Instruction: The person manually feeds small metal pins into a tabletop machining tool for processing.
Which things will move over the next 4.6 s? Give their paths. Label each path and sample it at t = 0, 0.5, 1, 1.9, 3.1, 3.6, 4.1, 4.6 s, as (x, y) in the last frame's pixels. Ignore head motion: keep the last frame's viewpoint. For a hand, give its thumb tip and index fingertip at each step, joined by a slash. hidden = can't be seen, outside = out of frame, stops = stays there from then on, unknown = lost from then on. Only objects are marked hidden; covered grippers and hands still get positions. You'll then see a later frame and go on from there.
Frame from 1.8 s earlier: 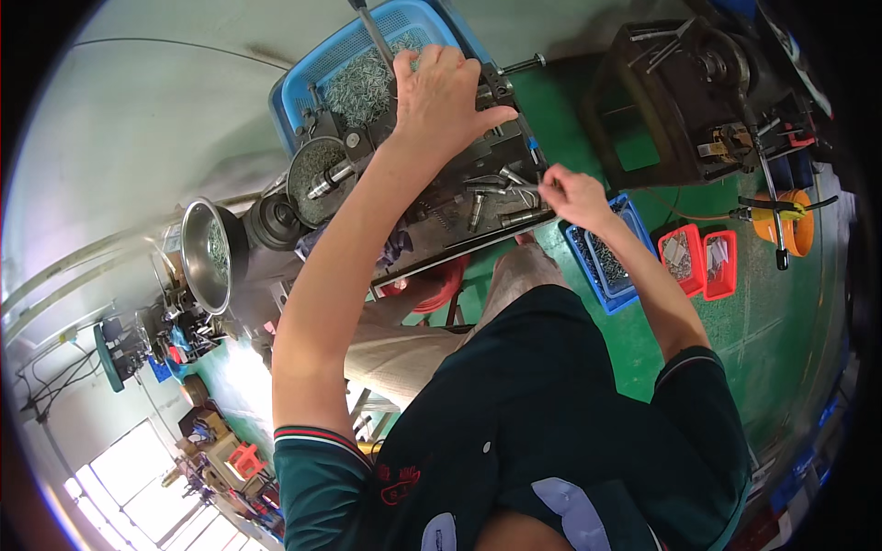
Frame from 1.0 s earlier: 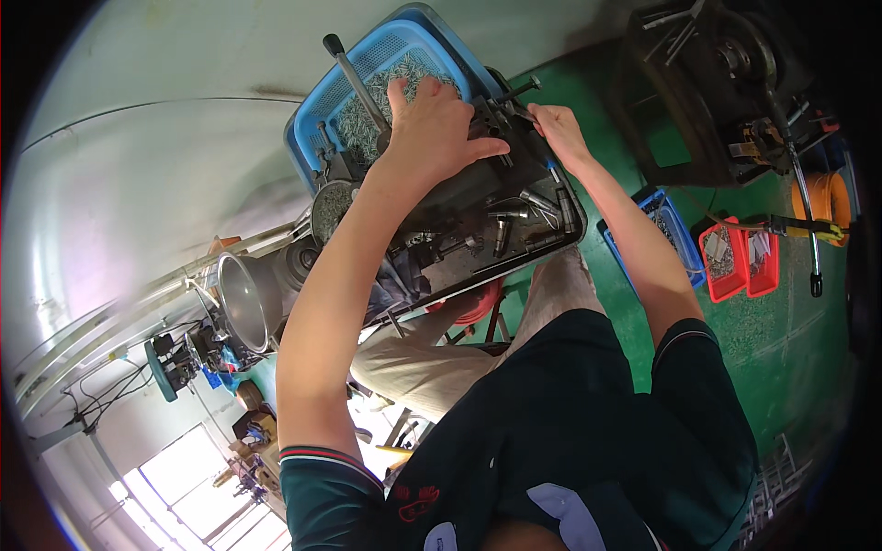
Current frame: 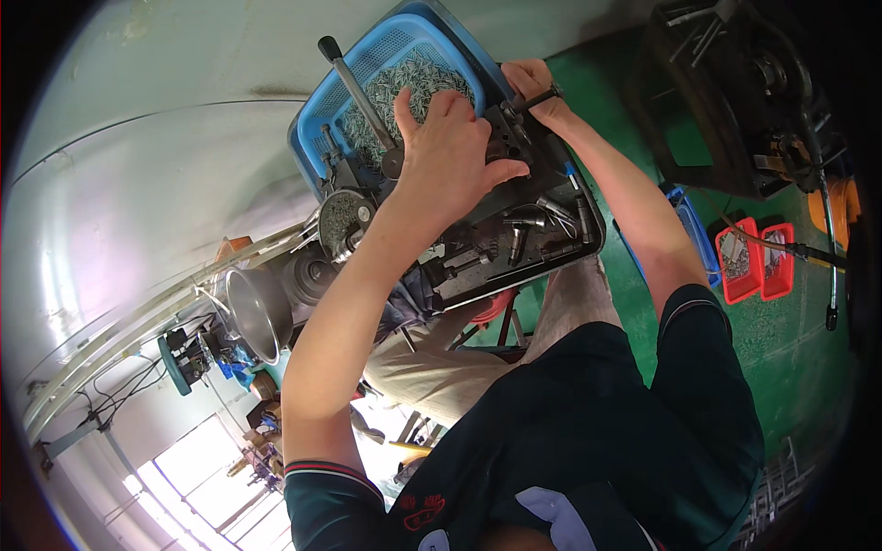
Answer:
silver open-end wrench: hidden hidden hidden hidden hidden hidden (560, 99) (549, 237)
right hand: (502, 68)/(526, 84) (498, 67)/(520, 82) (505, 63)/(524, 80) (505, 83)/(526, 86) (506, 88)/(527, 86) (531, 105)/(544, 114) (584, 95)/(583, 107) (575, 224)/(582, 226)

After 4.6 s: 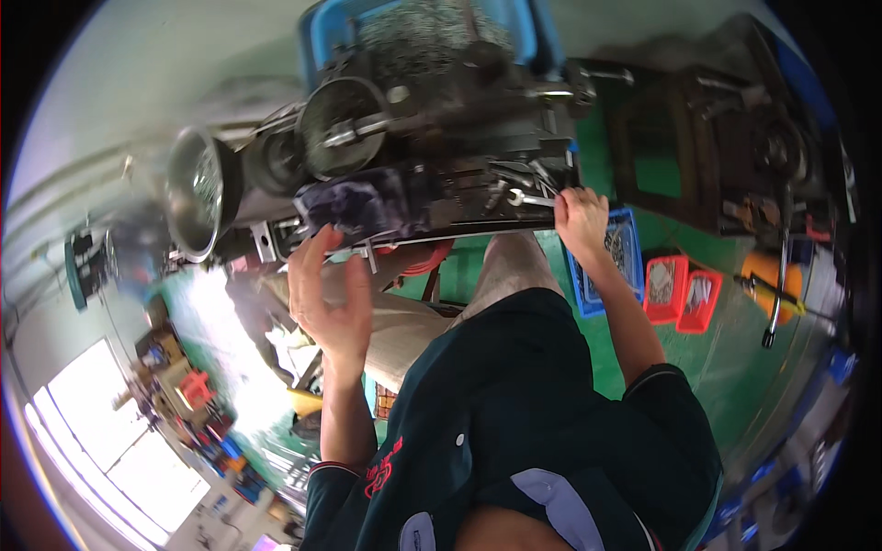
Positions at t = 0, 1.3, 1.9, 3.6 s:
silver open-end wrench: (536, 200) (554, 214) stops
left hand: (356, 257)/(332, 229) (277, 300)/(274, 301) (256, 298)/(260, 301) unknown

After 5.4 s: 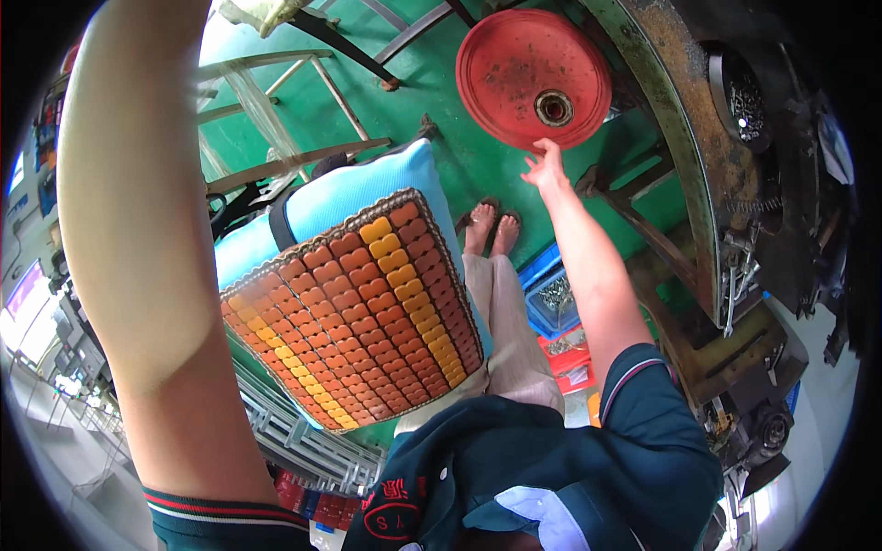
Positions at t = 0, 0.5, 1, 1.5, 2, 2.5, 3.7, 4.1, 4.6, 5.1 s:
red lidded bucket: (533, 80) (554, 80) stops
right hand: (533, 141)/(531, 142) (548, 181)/(546, 181) (606, 276)/(606, 275) unknown

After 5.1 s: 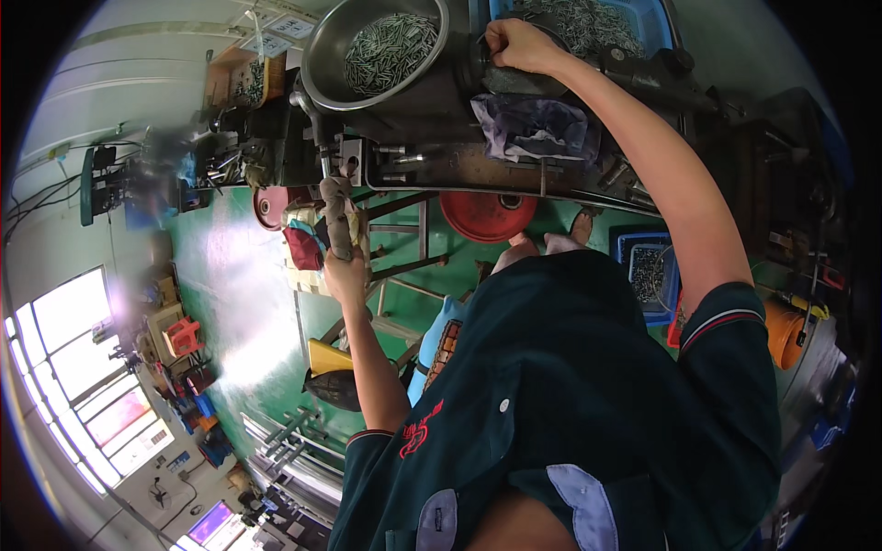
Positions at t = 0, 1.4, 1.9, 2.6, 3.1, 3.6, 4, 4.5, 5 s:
cloth-wrapped lever: (336, 216) (296, 222) (297, 224) (298, 223) (298, 225) (298, 227) (300, 225) (332, 219) (330, 238)
metal feed lever with black grip: (673, 19) hidden (722, 108) (722, 108) (722, 108) (722, 100) (671, 10) stops
small metal pin: (489, 56) hidden hidden hidden hidden hidden hidden (488, 60) (501, 96)
left hand: (355, 247)/(345, 250) (309, 246)/(303, 249) (312, 247)/(304, 251) (311, 247)/(303, 250) (311, 247)/(303, 250) (313, 246)/(305, 250) (313, 246)/(306, 250) (346, 247)/(336, 252) (385, 207)/(371, 199)

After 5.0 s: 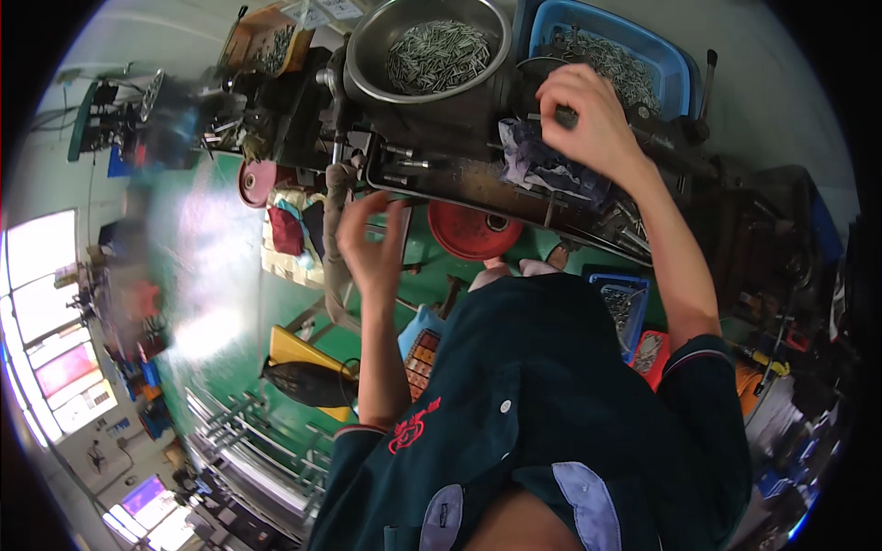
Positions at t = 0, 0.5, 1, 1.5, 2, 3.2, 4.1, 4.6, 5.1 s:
cloth-wrapped lever: (335, 223) (335, 223) (335, 223) (335, 223) (335, 223) (333, 209) (294, 199) stops
metal feed lever with black grip: (707, 83) (707, 83) (707, 83) (707, 83) (707, 83) (707, 83) (707, 83) (732, 155) (723, 177)
small metal pin: (531, 124) (545, 193) (552, 191) (559, 195) (552, 195) (523, 88) hidden hidden hidden
left hand: (397, 204)/(384, 193) (529, 187)/(541, 193) (544, 180)/(554, 191) (547, 181)/(556, 194) (542, 188)/(553, 194) (345, 235)/(331, 243) (298, 225)/(287, 232) stops
right hand: (552, 119)/(557, 115) (560, 196)/(566, 191) (566, 195)/(566, 189) (567, 196)/(570, 190) (567, 198)/(571, 193) (535, 90)/(532, 84) (562, 60)/(570, 60) (743, 160)/(752, 160) (731, 204)/(747, 214)

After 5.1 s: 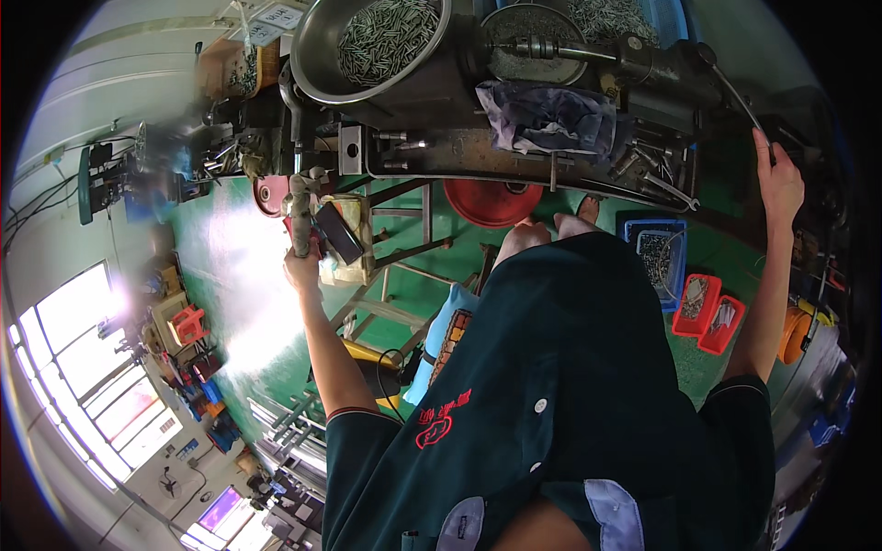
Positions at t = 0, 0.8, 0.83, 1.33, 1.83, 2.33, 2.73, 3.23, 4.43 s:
cloth-wrapped lever: (300, 216) (301, 215) (300, 215) (301, 214) (310, 213) (341, 214) (329, 235) stops
metal feed lever with black grip: (741, 105) (740, 105) (740, 104) (743, 45) outside stops
small metal pin: hidden hidden hidden hidden hidden (506, 40) (501, 150) (536, 161) (541, 160)
left hand: (314, 237)/(305, 246) (314, 237)/(305, 245) (314, 237)/(305, 245) (313, 236)/(306, 243) (323, 240)/(312, 246) (361, 245)/(343, 253) (467, 179)/(477, 170) (523, 156)/(541, 161) (530, 158)/(546, 151)
right hand: (756, 134)/(775, 143) (754, 132)/(769, 145) (754, 132)/(768, 146) (720, 29)/(735, 22) (505, 47)/(505, 38) (521, 42)/(523, 35) (518, 138)/(521, 135) (550, 164)/(550, 158) (551, 167)/(546, 157)

